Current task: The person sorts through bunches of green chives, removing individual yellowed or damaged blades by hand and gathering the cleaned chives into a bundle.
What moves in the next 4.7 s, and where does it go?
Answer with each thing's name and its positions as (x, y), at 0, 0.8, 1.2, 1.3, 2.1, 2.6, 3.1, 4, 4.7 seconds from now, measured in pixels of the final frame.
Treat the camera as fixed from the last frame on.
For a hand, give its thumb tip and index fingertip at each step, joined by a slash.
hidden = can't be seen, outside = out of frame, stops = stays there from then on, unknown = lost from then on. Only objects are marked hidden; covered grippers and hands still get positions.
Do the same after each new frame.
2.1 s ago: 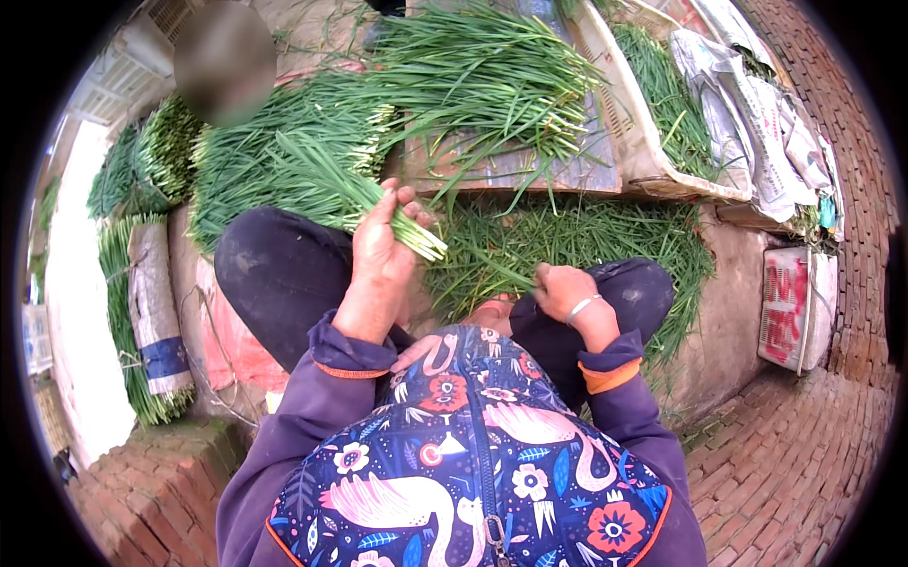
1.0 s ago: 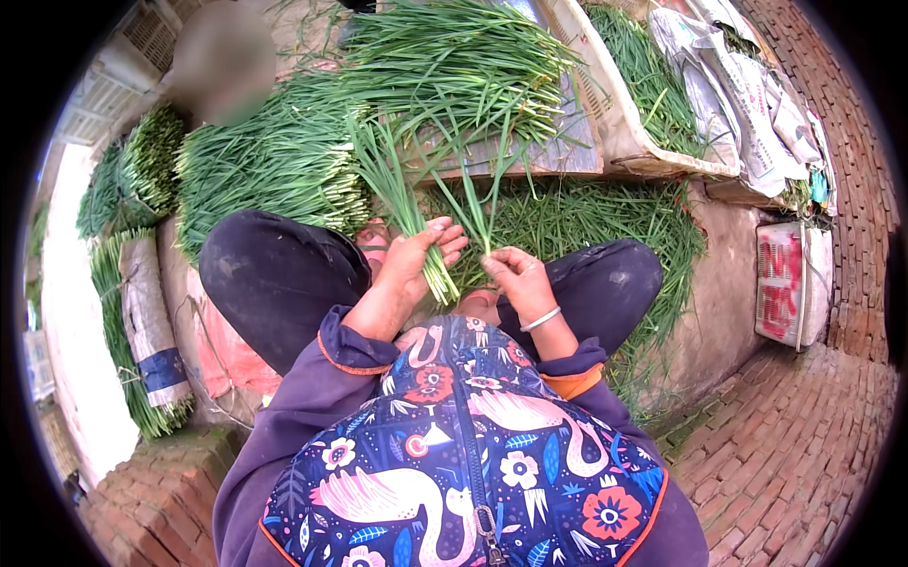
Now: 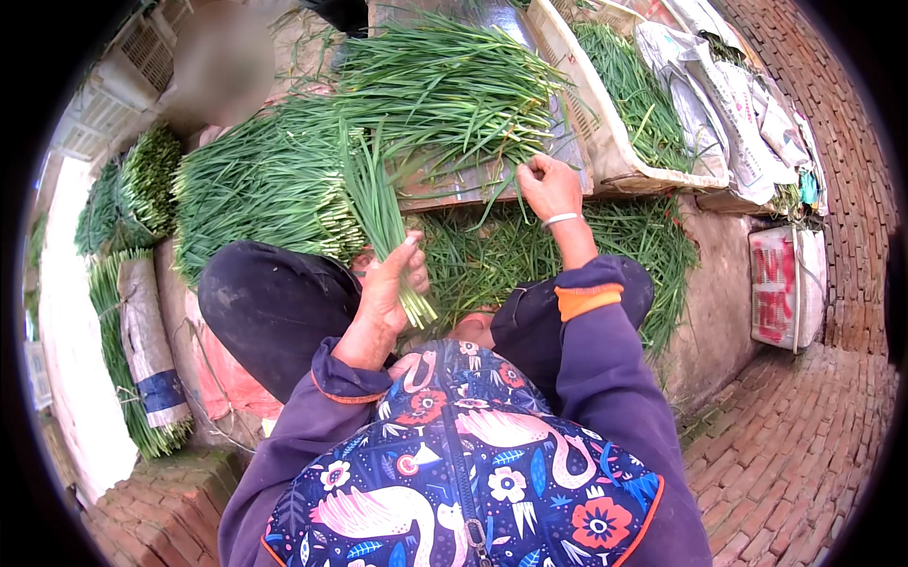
bundle of green chives: (382, 230) (398, 244) (398, 245) (399, 243) (403, 241) (402, 242) (369, 242) (374, 243) (396, 249)
single chive stalk: (490, 146) (453, 238) (448, 242) (445, 241) (446, 232) (450, 243) hidden hidden hidden
single chive stalk: hidden hidden hidden hidden hidden hidden hidden (451, 172) (424, 241)
left hand: (411, 241)/(418, 237) (434, 254)/(429, 251) (436, 254)/(428, 248) (439, 257)/(430, 249) (432, 259)/(434, 255) (427, 263)/(433, 248) (390, 259)/(402, 240) (408, 250)/(406, 246) (434, 256)/(423, 249)
right hand: (522, 160)/(530, 166) (460, 291)/(463, 292) (456, 293)/(459, 295) (457, 283)/(458, 288) (644, 213)/(644, 209) (483, 294)/(489, 296) (500, 288)/(511, 285) (496, 214)/(506, 211) (460, 277)/(462, 276)

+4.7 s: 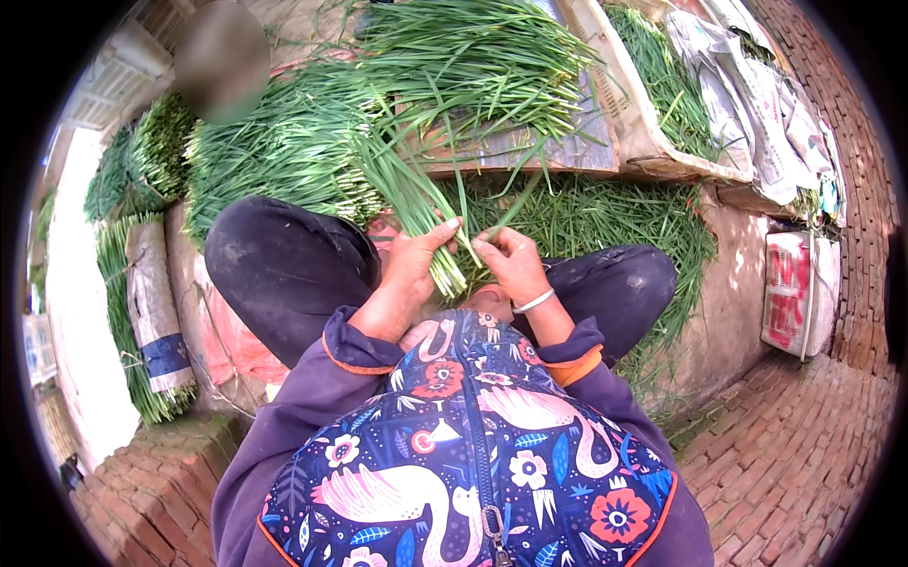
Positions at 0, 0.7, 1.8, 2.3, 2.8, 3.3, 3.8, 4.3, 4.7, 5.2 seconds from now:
bundle of green chives: (413, 213) (387, 219) (381, 185) (408, 191) (411, 202) (418, 204) (405, 203) (409, 203) (424, 208) (418, 205)
single chive stalk: (443, 206) (431, 180) hidden hidden hidden hidden hidden hidden hidden hidden
single chive stalk: hidden hidden hidden (513, 111) (472, 186) (443, 196) hidden hidden hidden hidden
single chive stalk: hidden hidden hidden hidden hidden hidden hidden (512, 149) (460, 188) hidden
left hand: (452, 222)/(441, 214) (430, 224)/(422, 210) (411, 195)/(418, 190) (440, 207)/(441, 204) (447, 214)/(443, 208) (454, 217)/(459, 217) (429, 207)/(433, 208) (445, 216)/(442, 211) (460, 217)/(466, 213) (445, 237)/(450, 223)
right hand: (477, 245)/(479, 244) (478, 245)/(481, 240) (561, 118)/(566, 113) (549, 117)/(556, 121) (496, 230)/(498, 221) (475, 251)/(481, 245) (555, 151)/(563, 150) (555, 187)/(559, 191) (488, 251)/(499, 248) (536, 197)/(543, 194)

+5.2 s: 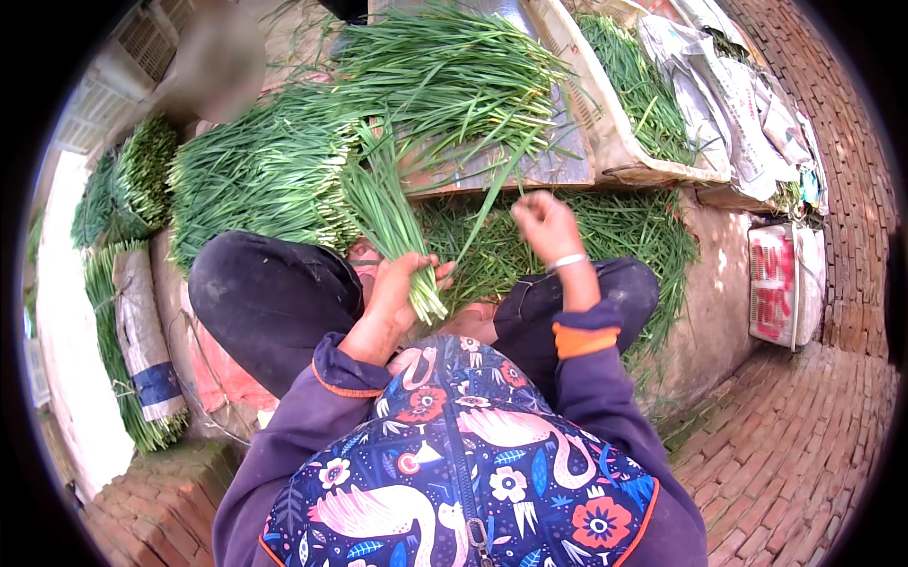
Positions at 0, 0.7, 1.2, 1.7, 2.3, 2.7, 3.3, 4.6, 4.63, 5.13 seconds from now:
single chive stalk: hidden (506, 124) (471, 141) (475, 168) (419, 222) hidden hidden hidden hidden hidden
single chive stalk: hidden hidden hidden hidden hidden hidden (479, 181) (439, 229) (441, 229) hidden
left hand: (421, 262)/(425, 247) (418, 245)/(424, 230) (423, 241)/(423, 237) (420, 236)/(420, 231) (439, 239)/(433, 232) (416, 234)/(419, 229) (428, 240)/(427, 231) (438, 249)/(444, 245) (437, 248)/(443, 244) (428, 257)/(441, 250)
right hand: (507, 216)/(515, 212) (533, 128)/(540, 120) (508, 174)/(503, 169) (524, 206)/(524, 209) (455, 268)/(464, 253) (559, 187)/(561, 177) (515, 227)/(524, 225) (512, 249)/(506, 247) (504, 257)/(498, 254) (498, 313)/(504, 310)

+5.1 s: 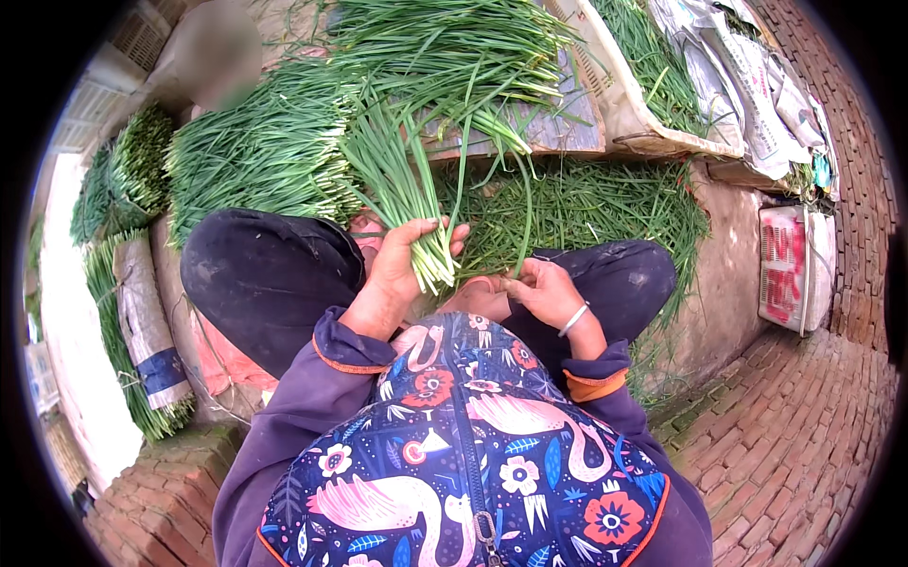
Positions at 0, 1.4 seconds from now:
left hand: (433, 225)/(446, 218) (421, 247)/(429, 216)
right hand: (507, 284)/(513, 281) (471, 304)/(481, 295)

